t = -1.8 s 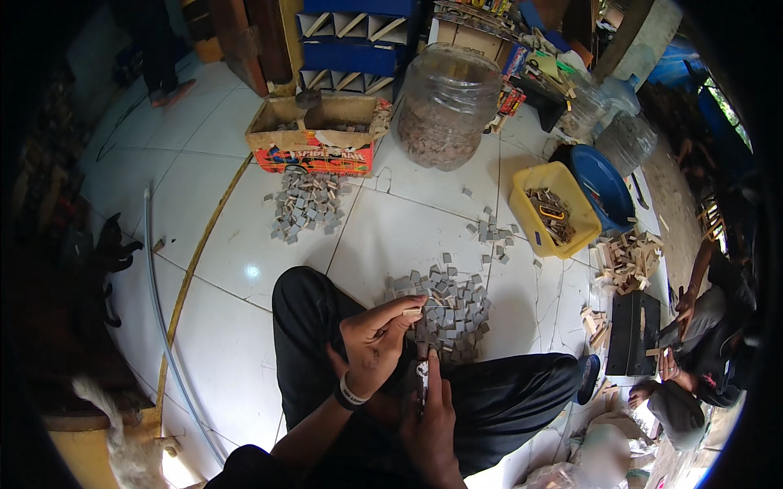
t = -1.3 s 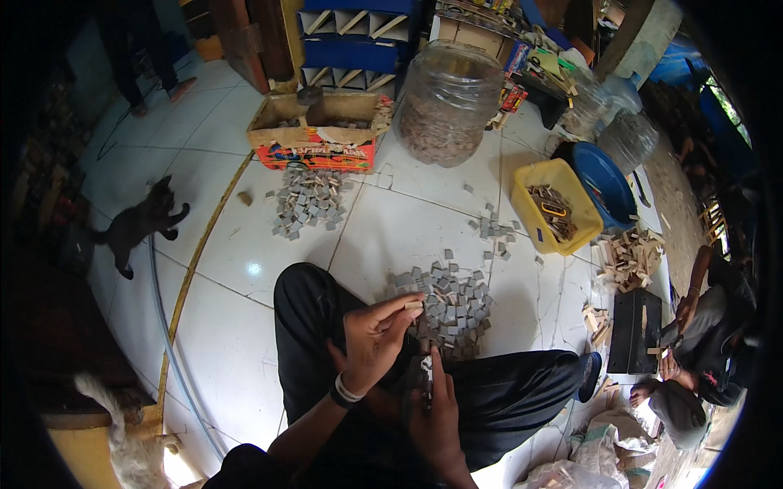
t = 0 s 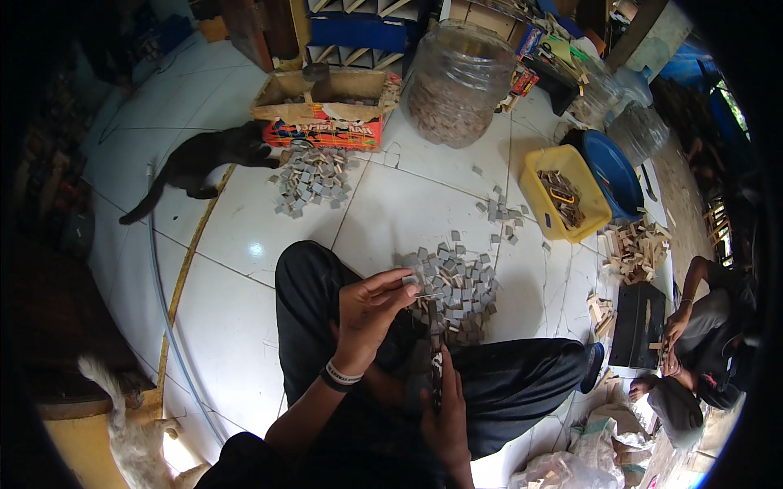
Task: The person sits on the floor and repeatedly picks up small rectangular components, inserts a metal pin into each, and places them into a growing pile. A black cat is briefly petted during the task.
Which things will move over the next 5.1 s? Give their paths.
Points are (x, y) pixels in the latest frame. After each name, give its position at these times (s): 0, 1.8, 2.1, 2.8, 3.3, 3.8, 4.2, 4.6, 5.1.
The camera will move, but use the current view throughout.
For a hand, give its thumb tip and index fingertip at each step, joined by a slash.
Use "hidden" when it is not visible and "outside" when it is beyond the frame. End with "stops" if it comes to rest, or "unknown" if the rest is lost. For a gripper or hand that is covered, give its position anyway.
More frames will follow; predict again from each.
pliers with worn white handles: (436, 355) (420, 361) (420, 362) (424, 346) (423, 346) (424, 345) (434, 345) (473, 350) (479, 352)
small grey-faced wooden square: (412, 282) (404, 303) (403, 304) (401, 309) (399, 308) (407, 308) (408, 302) (422, 304) hidden
left hand: (414, 289)/(411, 271) (405, 316)/(424, 305) (403, 315)/(420, 304) (400, 310)/(398, 313) (399, 310)/(399, 314) (401, 312)/(409, 307) (412, 307)/(412, 308) (424, 311)/(421, 307) (438, 255)/(433, 240)
right hand: (427, 389)/(446, 347) (419, 393)/(430, 352) (417, 396)/(427, 353) (411, 395)/(421, 351) (410, 398)/(416, 352) (412, 390)/(395, 378) (409, 375)/(410, 372) (458, 370)/(452, 361) (466, 375)/(456, 364)

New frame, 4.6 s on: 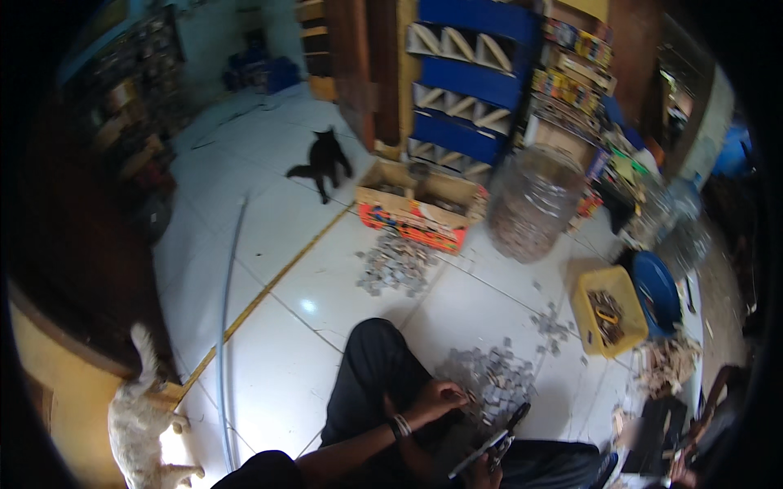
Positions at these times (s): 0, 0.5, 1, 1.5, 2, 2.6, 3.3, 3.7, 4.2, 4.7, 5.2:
pliers with worn white handles: (499, 443) (504, 444) (504, 443) (476, 436) (471, 439) (472, 435) (466, 433) (472, 431) (472, 438) stops
small grey-faced wooden square: hidden hidden (459, 355) (469, 371) (465, 378) (472, 393) (476, 387) (473, 381) (469, 381) (469, 381) (472, 387)
left hand: (465, 401)/(463, 398) (489, 356)/(488, 342) (465, 364)/(463, 350) (473, 382)/(475, 367) (468, 382)/(471, 374) (474, 397)/(477, 388) (473, 392)/(478, 384) (471, 383)/(474, 374) (471, 379)/(471, 371) (473, 383)/(473, 377) (468, 387)/(480, 379)
right hand: (481, 457)/(477, 449) (488, 461)/(480, 451) (485, 460)/(480, 450) (454, 463)/(463, 450) (449, 467)/(461, 451) (450, 464)/(476, 438) (446, 458)/(475, 430) (456, 456)/(487, 424) (457, 468)/(484, 433) (462, 465)/(484, 432) (453, 472)/(479, 438)

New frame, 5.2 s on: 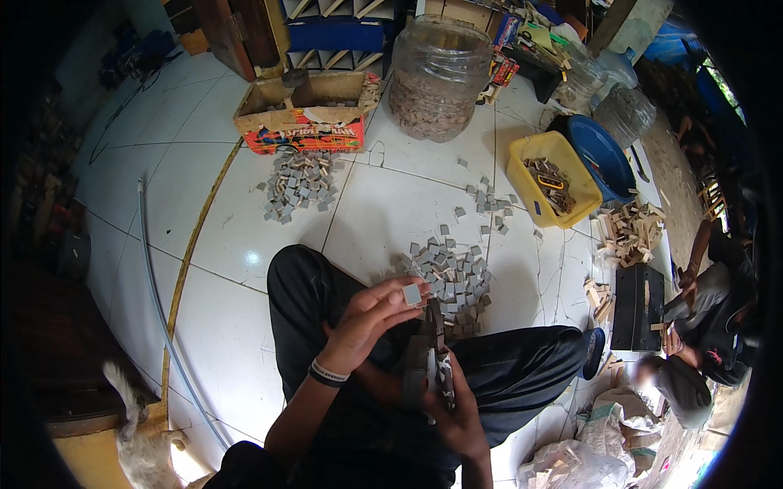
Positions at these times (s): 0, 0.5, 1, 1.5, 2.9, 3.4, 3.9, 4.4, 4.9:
pliers with worn white handles: (438, 351) (429, 357) (429, 354) (428, 354) (425, 363) (425, 362) (421, 372) (446, 363) (473, 368)
small grey-faced wooden square: (411, 293) (406, 296) (406, 294) (404, 293) (403, 314) (403, 316) (406, 328) (404, 311) hidden
left hand: (404, 296)/(419, 281) (402, 307)/(419, 284) (402, 304)/(418, 283) (400, 304)/(416, 284) (406, 317)/(416, 306) (412, 325)/(410, 317) (410, 333)/(414, 327) (410, 317)/(413, 306) (449, 259)/(454, 252)
right hand: (426, 395)/(442, 349) (418, 405)/(433, 353) (417, 403)/(433, 352) (417, 402)/(433, 353) (417, 408)/(426, 362) (416, 407)/(422, 361) (399, 401)/(387, 408) (428, 389)/(432, 381) (457, 392)/(455, 376)

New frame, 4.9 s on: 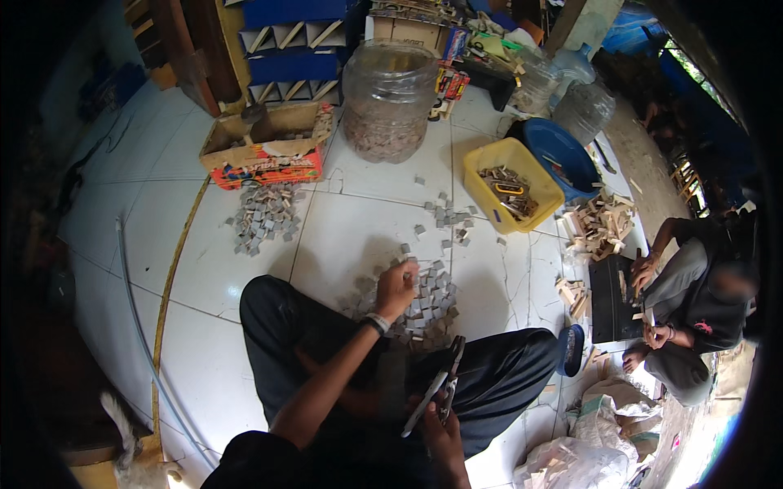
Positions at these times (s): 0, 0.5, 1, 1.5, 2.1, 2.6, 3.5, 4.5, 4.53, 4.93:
pliers with worn white handles: (445, 379) (438, 374) (414, 374) (415, 375) (408, 376) stops
small grey-faced wooden square: hidden (400, 286) (382, 324) (390, 328) (391, 326) (380, 324) (372, 331) (360, 329) stops
left hand: (413, 276)/(417, 268) (409, 301)/(404, 290) (390, 329)/(391, 317) (391, 337)/(396, 326) (397, 334)/(402, 320) (381, 331)/(384, 319) (376, 335)/(378, 325) (361, 331)/(367, 334) stops
right hand: (430, 404)/(429, 388) (425, 403)/(417, 392) (405, 409)/(403, 398) (405, 411)/(416, 382) (396, 414)/(397, 385) (402, 409)/(414, 363) (409, 415)/(410, 369) (402, 407)/(407, 365) stops

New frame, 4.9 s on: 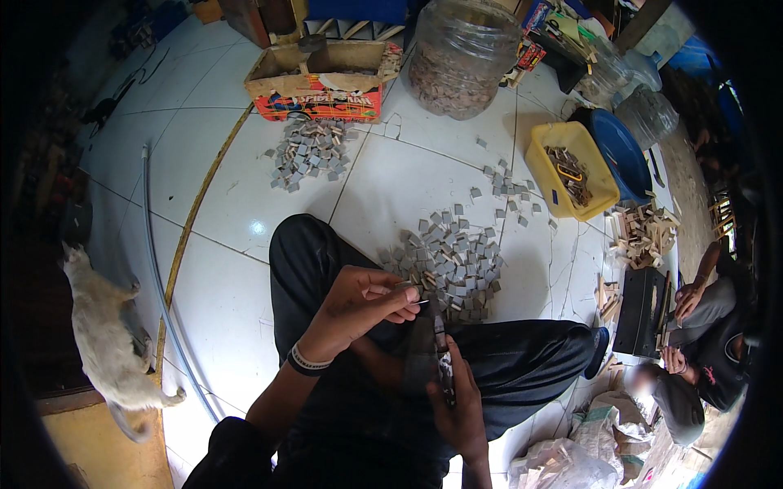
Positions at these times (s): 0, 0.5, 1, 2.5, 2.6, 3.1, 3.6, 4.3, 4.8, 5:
pliers with worn white handles: (442, 350) (435, 356) (427, 363) (425, 356) (425, 356) (429, 367) (498, 357) (469, 356) (466, 359) (465, 345)
small grey-faced wooden square: (410, 289) (414, 295) (395, 314) (399, 316) (399, 316) (403, 320) hidden hidden hidden hidden
small grey-faced wooden square: hidden hidden hidden hidden hidden hidden hidden hidden (449, 250) (452, 268)
left hand: (413, 292)/(417, 296) (413, 311)/(438, 294) (402, 324)/(418, 316) (400, 326)/(395, 311) (399, 327)/(393, 312) (403, 331)/(403, 319) (481, 263)/(474, 247) (450, 263)/(456, 256) (450, 252)/(451, 251) (451, 278)/(453, 267)
right hand: (431, 385)/(449, 339) (436, 400)/(429, 351) (423, 395)/(425, 349) (421, 402)/(413, 363) (422, 401)/(406, 372) (396, 395)/(398, 403) (489, 384)/(471, 361) (460, 383)/(442, 360) (447, 393)/(444, 368) (442, 385)/(446, 362)

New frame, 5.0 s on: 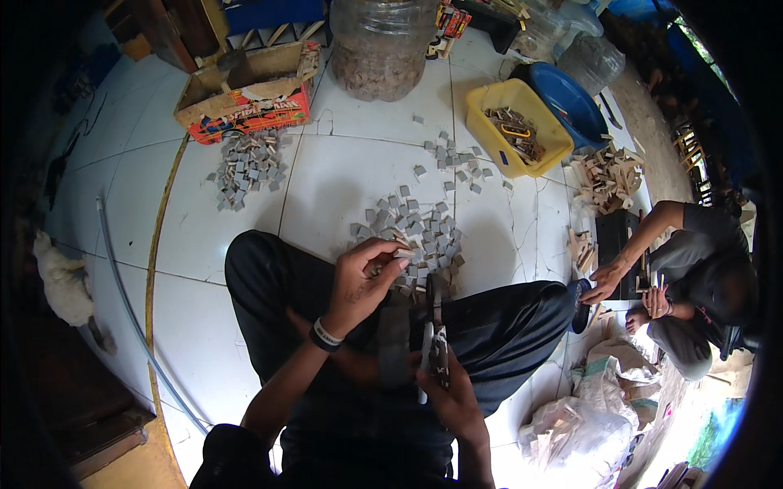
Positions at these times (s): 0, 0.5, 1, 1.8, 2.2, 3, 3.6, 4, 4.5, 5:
pliers with worn white handles: (434, 328) (427, 328) (420, 328) (414, 329) (410, 338) (413, 338) (413, 340) (406, 351) (393, 377) (397, 353)
small grey-faced wooden square: (403, 253) (407, 274) (397, 277) (363, 269) (365, 278) (366, 282) (366, 282) (361, 294) (344, 327) (353, 303)
left hand: (403, 262)/(404, 251) (404, 282)/(406, 268) (397, 283)/(398, 265) (363, 270)/(368, 262) (365, 277)/(372, 275) (366, 281)/(373, 276) (367, 281)/(375, 279) (367, 317)/(393, 287) (350, 343)/(354, 331) (356, 323)/(364, 301)
right hand: (419, 372)/(420, 349) (412, 373)/(413, 351) (407, 373)/(413, 341) (406, 365)/(426, 314) (404, 369)/(416, 318) (407, 371)/(420, 320) (407, 373)/(422, 322) (400, 391)/(400, 344) (391, 398)/(393, 354) (398, 386)/(396, 338)

